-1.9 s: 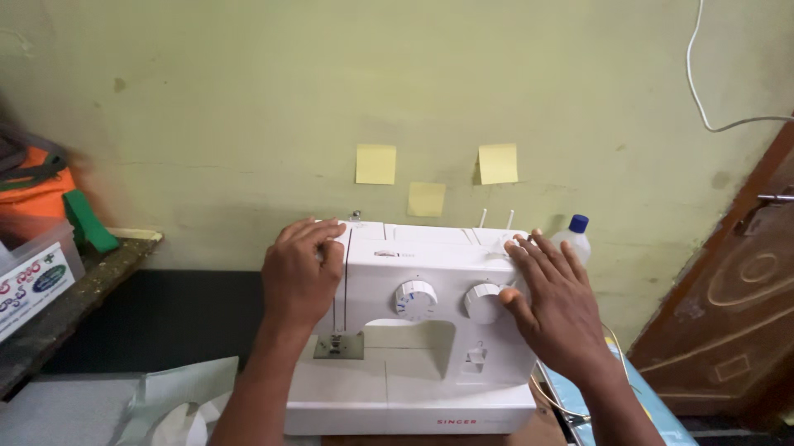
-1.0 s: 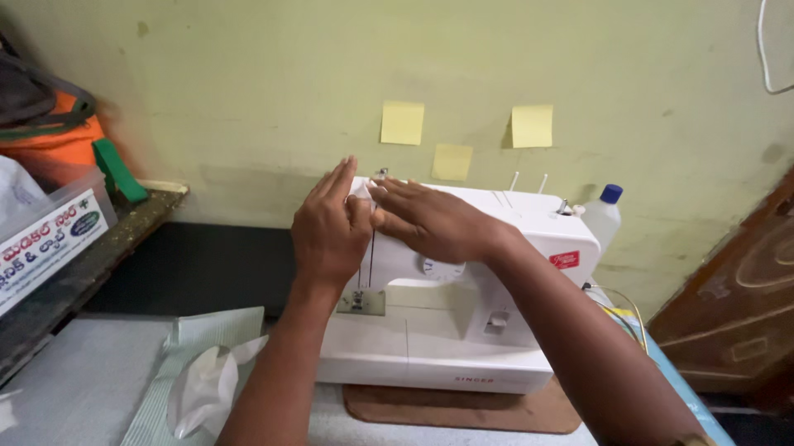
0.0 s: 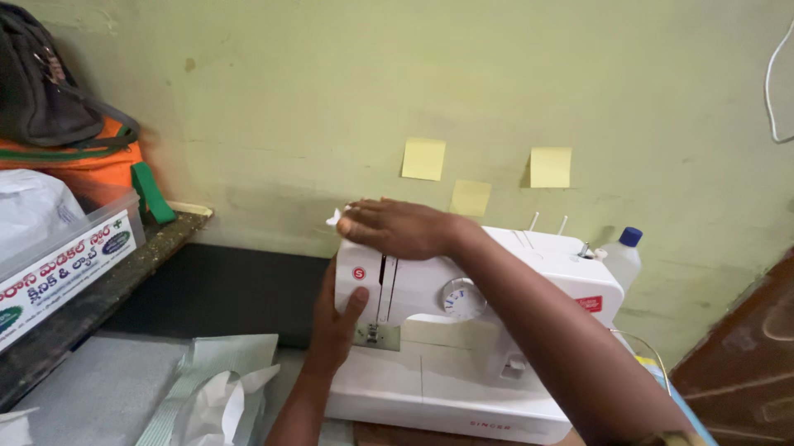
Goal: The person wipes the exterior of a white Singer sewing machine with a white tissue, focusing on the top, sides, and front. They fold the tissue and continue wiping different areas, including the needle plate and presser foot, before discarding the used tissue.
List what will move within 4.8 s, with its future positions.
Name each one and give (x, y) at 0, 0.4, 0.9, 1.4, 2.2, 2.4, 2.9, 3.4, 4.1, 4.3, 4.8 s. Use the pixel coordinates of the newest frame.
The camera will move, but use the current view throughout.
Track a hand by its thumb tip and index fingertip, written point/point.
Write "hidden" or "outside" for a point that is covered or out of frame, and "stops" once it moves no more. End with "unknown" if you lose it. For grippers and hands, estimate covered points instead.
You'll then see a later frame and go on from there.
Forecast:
white tissue: (337, 219) (333, 259) (348, 221) (390, 218) (440, 256) (429, 264) (451, 289) (444, 255) (403, 263) (416, 270) (421, 255)
left hand: (363, 288)/(350, 252) (361, 287)/(347, 257) (363, 289)/(347, 255) (362, 288)/(349, 257) (439, 303)/(397, 246) (410, 278)/(402, 272) (471, 317)/(447, 275) (393, 250)/(402, 235) (336, 227)/(345, 223) (356, 222)/(359, 220) (337, 199)/(319, 164)
right hand: (339, 227)/(338, 213) (364, 261)/(331, 247) (378, 219)/(352, 217) (423, 220)/(398, 217) (462, 251)/(449, 226) (459, 262)/(458, 236) (471, 263)/(469, 240) (471, 270)/(482, 260) (467, 247)/(476, 249) (450, 268)/(462, 222) (482, 212)/(482, 169)

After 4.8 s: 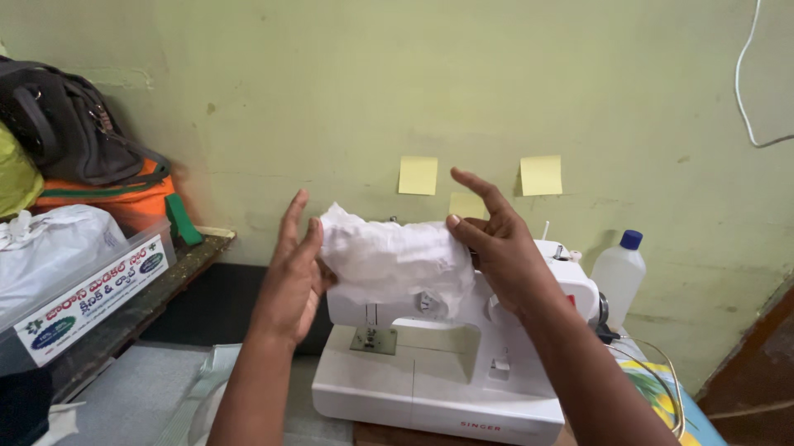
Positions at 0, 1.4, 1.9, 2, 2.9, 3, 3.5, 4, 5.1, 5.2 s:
white tissue: (397, 263) (405, 265) (440, 315) (421, 326) (432, 314) (432, 316) (440, 337) (419, 313) (380, 362) (380, 344)
left hand: (316, 215)/(307, 188) (427, 278)/(387, 195) (406, 332)/(386, 247) (421, 317)/(410, 243) (439, 348)/(436, 326) (436, 351)/(438, 324) (423, 341)/(420, 317) (392, 314)/(386, 308) (357, 353)/(395, 319) (356, 352)/(389, 319)
right hand: (450, 221)/(453, 184) (427, 247)/(412, 232) (422, 248)/(417, 234) (407, 274)/(396, 258) (428, 254)/(430, 244) (425, 257)/(429, 252) (432, 250)/(428, 254) (414, 315)/(432, 293) (408, 372)/(395, 320) (402, 371)/(387, 316)

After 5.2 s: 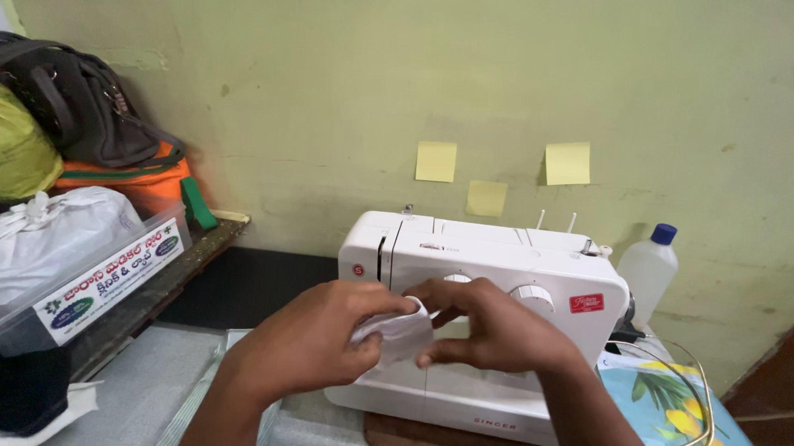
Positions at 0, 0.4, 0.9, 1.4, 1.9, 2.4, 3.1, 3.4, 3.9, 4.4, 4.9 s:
white tissue: (397, 334) (404, 305) (415, 322) (382, 310) (361, 279) (389, 235) (382, 261) (375, 271) (379, 247) (382, 253) (375, 270)
left hand: (372, 341)/(406, 309) (400, 333)/(383, 245) (384, 321)/(403, 308) (374, 299)/(368, 293) (372, 280)/(367, 279) (390, 239)/(381, 234) (414, 265)/(406, 260) (404, 250)/(394, 266) (404, 229)/(381, 234) (406, 225)/(391, 209) (402, 241)/(402, 223)
right hand: (418, 363)/(404, 305) (428, 310)/(419, 293) (464, 309)/(441, 300) (409, 328)/(417, 324) (381, 319)/(385, 313) (378, 301)/(382, 275) (401, 280)/(401, 291) (395, 282)/(407, 301) (386, 281)/(375, 294) (394, 279)/(373, 285) (394, 297)/(372, 303)

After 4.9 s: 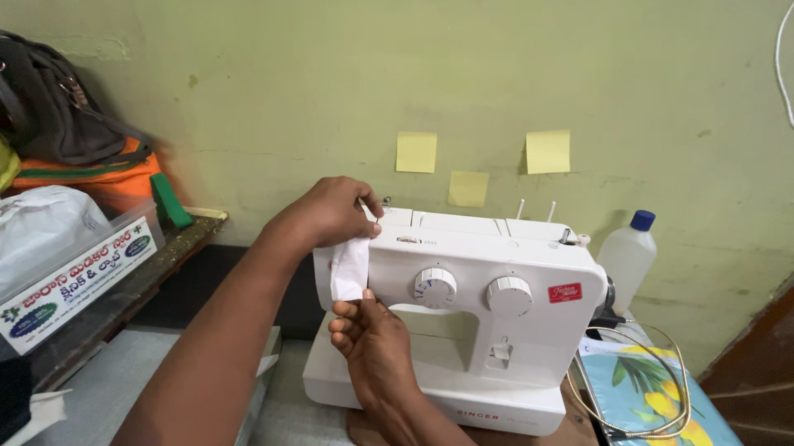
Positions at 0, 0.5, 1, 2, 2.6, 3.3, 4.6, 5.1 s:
white tissue: (350, 264) (355, 254) (354, 237) (350, 268) (367, 234) (366, 222) (332, 325) (355, 303)
left hand: (377, 233)/(378, 213) (382, 223)/(381, 201) (381, 215)/(385, 185) (377, 231)/(380, 202) (395, 205)/(399, 182) (387, 193)/(376, 192) (339, 325)/(340, 292) (356, 336)/(354, 312)
right hand: (370, 291)/(347, 299) (340, 300)/(390, 277) (361, 259)/(363, 264) (362, 304)/(367, 315) (370, 261)/(370, 262) (344, 239)/(368, 233) (352, 355)/(362, 352) (395, 299)/(390, 275)

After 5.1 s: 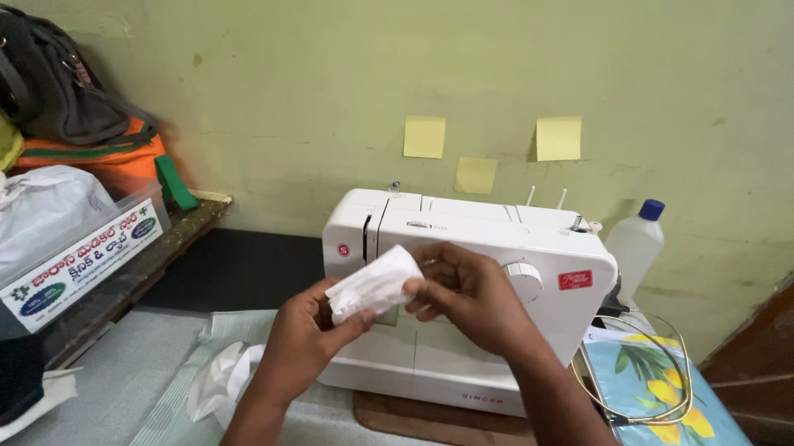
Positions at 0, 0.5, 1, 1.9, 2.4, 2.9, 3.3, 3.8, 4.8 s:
white tissue: (372, 285) (355, 219) (360, 222) (374, 224) (371, 212) (370, 218) (373, 213) (382, 202) (371, 213)
left hand: (373, 317)/(370, 294) (381, 237)/(372, 243) (376, 258)/(370, 243) (376, 258)/(361, 250) (382, 243)/(347, 220) (360, 231)/(372, 219) (378, 242)/(377, 219) (377, 216)/(390, 195) (379, 249)/(379, 221)
right hand: (413, 281)/(406, 257) (370, 190)/(368, 188) (382, 193)/(370, 193) (395, 203)/(383, 195) (398, 214)/(358, 180) (376, 192)/(374, 184) (388, 205)/(372, 185) (409, 183)/(387, 185) (390, 190)/(380, 187)

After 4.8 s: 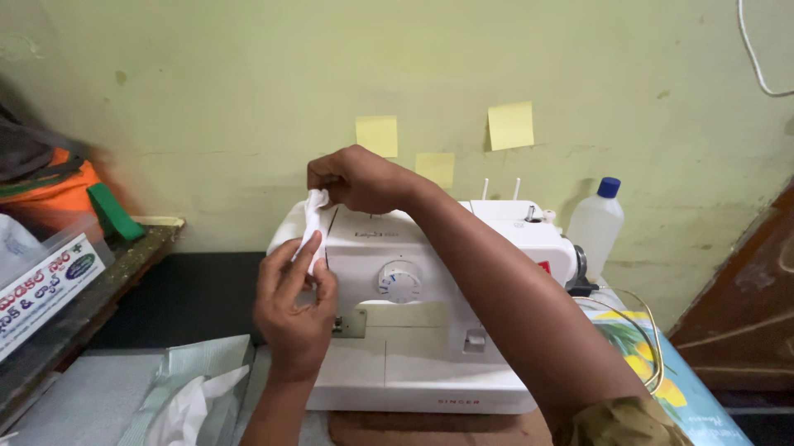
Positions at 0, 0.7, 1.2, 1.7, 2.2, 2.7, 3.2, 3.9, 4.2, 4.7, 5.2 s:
white tissue: (313, 227) (310, 238) (304, 236) (312, 240) (316, 245) (314, 226) (317, 229) (323, 227) (311, 233) stops
left hand: (322, 265)/(317, 236) (320, 258)/(302, 245) (318, 258)/(296, 240) (319, 268)/(309, 248) (335, 271)/(270, 250) (332, 246)/(291, 220) (331, 257)/(299, 231) (331, 251)/(297, 227) (313, 236)/(301, 228) (324, 249)/(298, 227) (330, 247)/(295, 219)
right hand: (334, 198)/(321, 196) (325, 230)/(329, 219) (330, 232)/(328, 219) (333, 228)/(329, 216) (333, 220)/(322, 210) (346, 199)/(328, 198) (355, 199)/(328, 195) (359, 195)/(313, 179) (326, 213)/(309, 199) (333, 214)/(322, 202) (338, 206)/(327, 200)

